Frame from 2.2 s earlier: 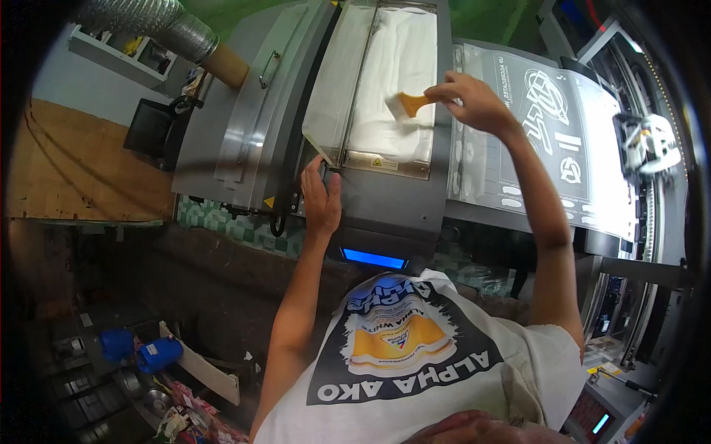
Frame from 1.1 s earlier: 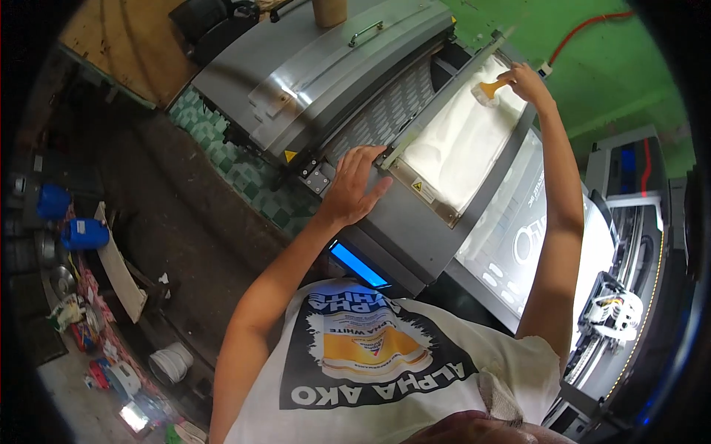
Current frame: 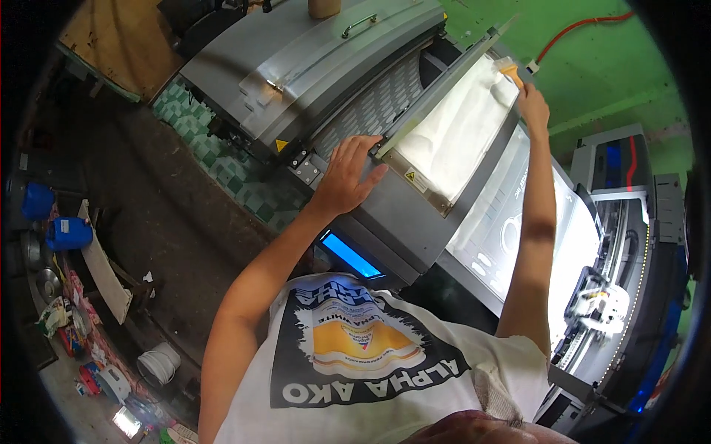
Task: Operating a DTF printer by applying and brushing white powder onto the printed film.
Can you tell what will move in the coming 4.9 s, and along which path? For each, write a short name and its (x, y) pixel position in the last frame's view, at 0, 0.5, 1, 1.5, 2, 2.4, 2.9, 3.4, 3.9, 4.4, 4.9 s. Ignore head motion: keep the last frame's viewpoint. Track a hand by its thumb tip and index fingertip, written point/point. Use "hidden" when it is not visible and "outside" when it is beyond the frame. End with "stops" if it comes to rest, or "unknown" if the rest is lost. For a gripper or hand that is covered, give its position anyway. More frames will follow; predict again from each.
yellow-handled paintbrush: (512, 73) (512, 113) (518, 95) (508, 60) (520, 77) (507, 59) (520, 76) (526, 74) (527, 81) (510, 61) (512, 58)
right hand: (525, 91)/(528, 90) (522, 133)/(522, 129) (533, 111)/(533, 106) (525, 66)/(519, 58) (534, 80)/(527, 71) (524, 63)/(516, 55) (535, 79)/(530, 75) (535, 75)/(536, 75) (528, 70)/(530, 68) (520, 57)/(520, 55) (523, 61)/(515, 54)

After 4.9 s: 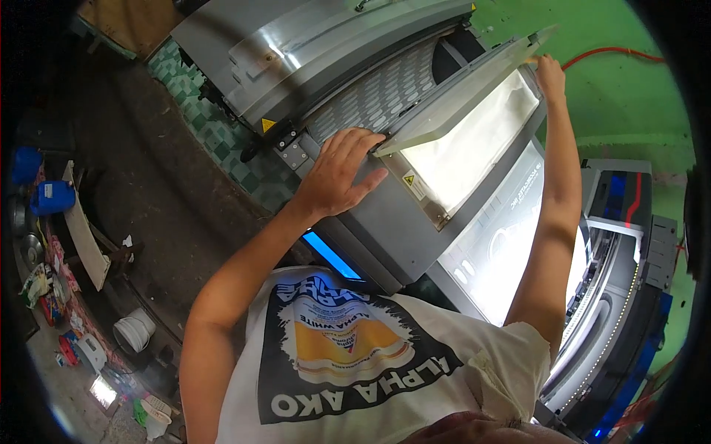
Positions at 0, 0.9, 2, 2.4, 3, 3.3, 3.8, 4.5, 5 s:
yellow-handled paintbrush: (532, 61) (532, 82) (470, 151) (466, 178) (479, 182) (485, 178) (468, 194) (441, 202) (422, 188)
clear hinged powder hopper lid: (464, 98) (469, 100) (459, 98) (456, 103) (458, 106) (453, 104) (454, 110) (453, 104) (457, 112)
right hand: (543, 67)/(536, 58) (538, 85)/(538, 83) (476, 178)/(476, 159) (483, 226)/(483, 204) (481, 216)/(487, 206) (485, 216)/(489, 205) (479, 242)/(482, 221) (458, 244)/(457, 224) (439, 220)/(437, 211)

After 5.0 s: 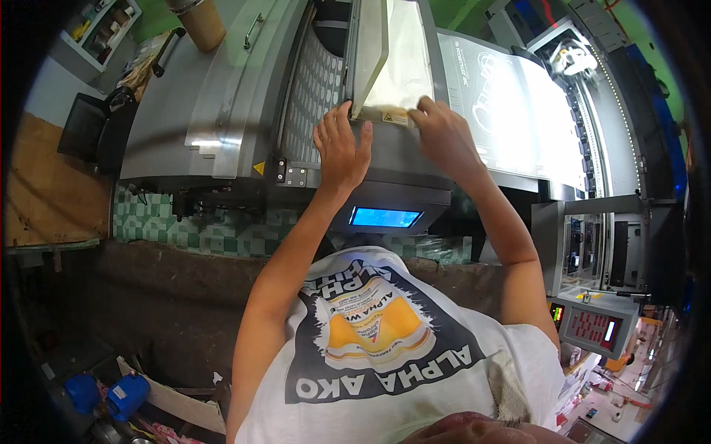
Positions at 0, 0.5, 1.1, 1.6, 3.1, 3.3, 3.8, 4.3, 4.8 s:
yellow-handled paintbrush: (398, 114) (384, 98) (417, 101) (427, 79) (431, 45) (445, 51) (422, 67) (454, 81) (421, 68)
right hand: (427, 123)/(421, 119) (414, 114)/(409, 112) (445, 115)/(442, 112) (460, 102)/(453, 93) (465, 50)/(462, 47) (469, 44)/(464, 44) (433, 56)/(434, 58) (436, 53)/(441, 56) (420, 35)/(425, 43)

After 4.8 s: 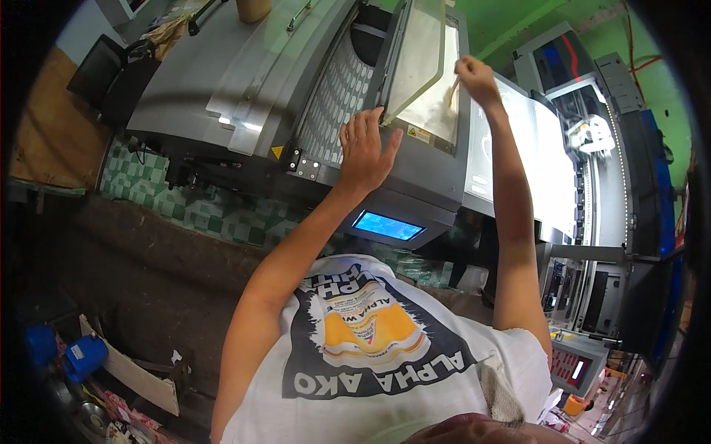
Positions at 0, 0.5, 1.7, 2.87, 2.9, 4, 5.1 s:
yellow-handled paintbrush: (452, 93) (475, 84) (468, 143) (453, 141) (453, 137) (405, 111) (421, 126)
right hand: (460, 63)/(461, 71) (470, 49)/(473, 52) (455, 94)/(459, 97) (462, 98)/(458, 108) (458, 100)/(457, 110) (421, 68)/(418, 85) (442, 86)/(431, 91)

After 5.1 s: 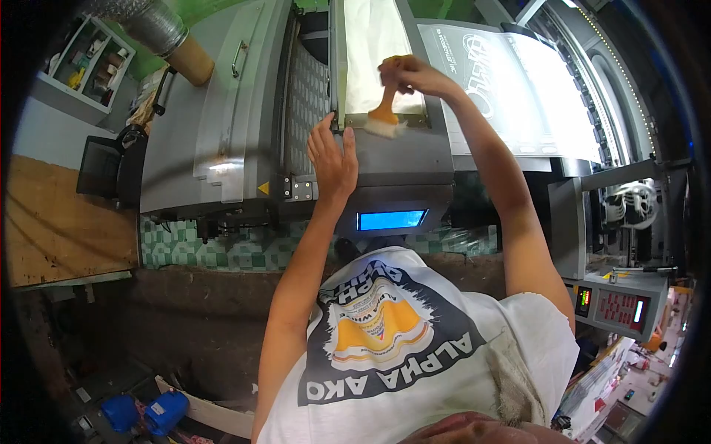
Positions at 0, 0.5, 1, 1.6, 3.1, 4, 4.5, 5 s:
yellow-handled paintbrush: (384, 111) (394, 103) (381, 109) (459, 72) outside outside outside outside
clear hinged powder hopper lid: (340, 55) (339, 56) (340, 55) hidden (326, 43) (323, 45) (332, 40) (328, 44)
right hand: (385, 64)/(380, 73) (396, 64)/(392, 77) (382, 68)/(382, 75) (429, 33)/(437, 38) outside outside outside outside

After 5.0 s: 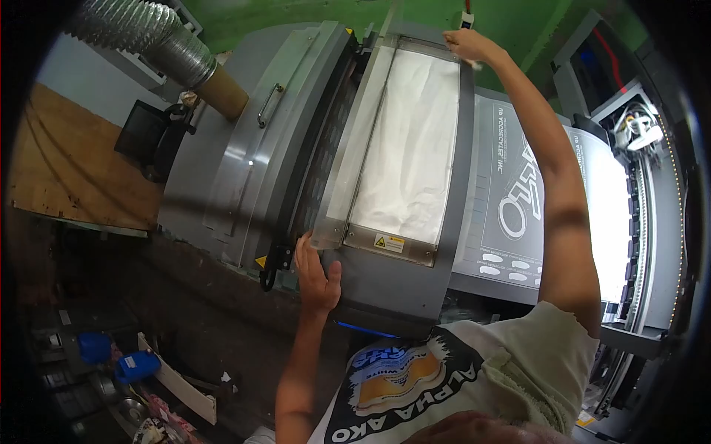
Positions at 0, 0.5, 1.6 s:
yellow-handled paintbrush: (471, 61) (439, 81) (519, 297)
left hand: (339, 262)/(317, 236) (339, 259)/(318, 237) (380, 237)/(377, 227)
right hand: (444, 39)/(449, 39) (439, 52)/(444, 56) (554, 306)/(548, 305)

